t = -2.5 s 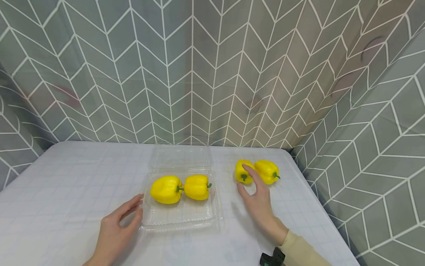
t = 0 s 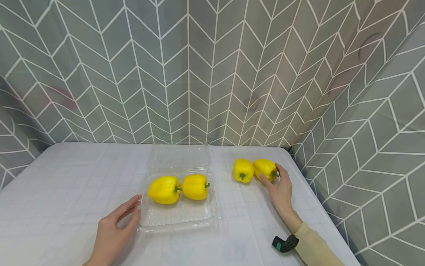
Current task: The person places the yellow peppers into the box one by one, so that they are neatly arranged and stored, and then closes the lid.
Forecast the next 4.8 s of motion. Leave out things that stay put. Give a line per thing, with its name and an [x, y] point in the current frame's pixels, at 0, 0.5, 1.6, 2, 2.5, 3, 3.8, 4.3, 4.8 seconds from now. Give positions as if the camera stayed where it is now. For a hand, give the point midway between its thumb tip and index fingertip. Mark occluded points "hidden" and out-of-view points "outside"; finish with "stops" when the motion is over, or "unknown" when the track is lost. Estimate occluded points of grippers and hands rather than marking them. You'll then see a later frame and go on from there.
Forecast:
yellow bell pepper: [265, 171] [265, 171] [266, 170] [266, 169] [267, 166] [264, 165] [261, 164] [259, 164] [252, 166]
right hand: [269, 171] [269, 171] [271, 172] [272, 172] [272, 169] [269, 168] [267, 167] [264, 167] [257, 169]

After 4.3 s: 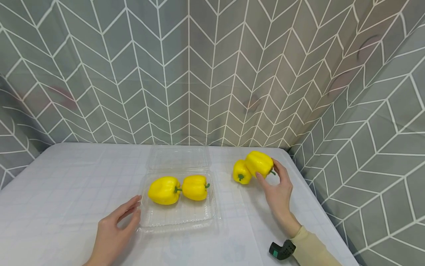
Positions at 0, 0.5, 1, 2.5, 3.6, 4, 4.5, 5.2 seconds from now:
yellow bell pepper: [259, 164] [252, 167] [245, 170] [218, 176] [199, 186] [191, 191] [178, 200] [167, 207]
right hand: [264, 168] [257, 170] [251, 173] [224, 178] [205, 188] [197, 193] [184, 201] [171, 208]

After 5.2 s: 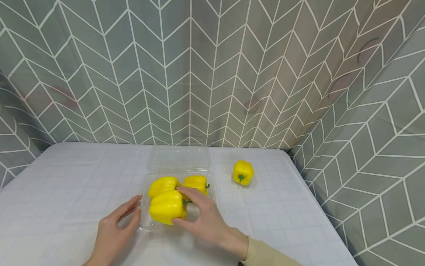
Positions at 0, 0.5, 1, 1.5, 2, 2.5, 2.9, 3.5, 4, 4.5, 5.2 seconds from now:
yellow bell pepper: [168, 207] [165, 208] [163, 209] stops
right hand: [171, 208] [168, 208] [165, 210] [165, 211] [165, 211] [166, 211] [166, 211] [167, 210] [167, 210] [174, 206] [193, 200]

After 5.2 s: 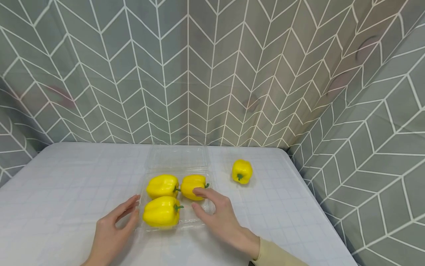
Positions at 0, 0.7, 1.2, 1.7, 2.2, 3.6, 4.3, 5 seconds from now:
right hand: [191, 200] [204, 193] [213, 188] [222, 181] [232, 176] [248, 169] [250, 168] unknown

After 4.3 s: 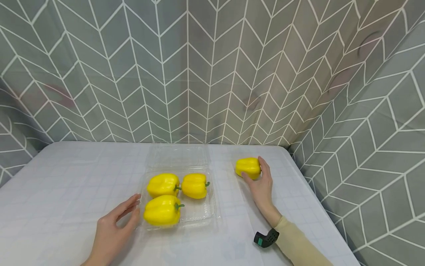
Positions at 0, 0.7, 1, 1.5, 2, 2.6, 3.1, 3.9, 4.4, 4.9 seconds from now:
yellow bell pepper: [248, 168] [248, 169] [248, 169] [248, 169] [248, 169] [247, 170] [245, 170] [241, 170] [234, 171] [223, 177]

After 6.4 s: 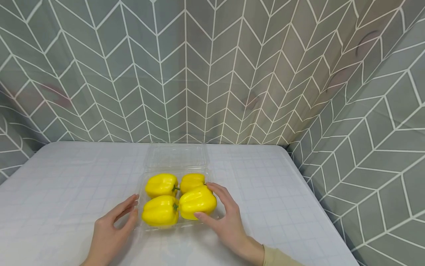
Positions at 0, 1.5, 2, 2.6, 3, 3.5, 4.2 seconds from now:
yellow bell pepper: [197, 202] [195, 207] [195, 207] [198, 209] [205, 212] [214, 217] [216, 217]
clear plastic clamshell box: [177, 192] [177, 192] [177, 192] [179, 193] [185, 196] [193, 199] [195, 199]
left hand: [133, 203] [132, 203] [132, 204] [135, 205] [142, 208] [152, 210] [154, 194]
right hand: [199, 200] [195, 208] [195, 209] [199, 210] [209, 209] [222, 207] [228, 188]

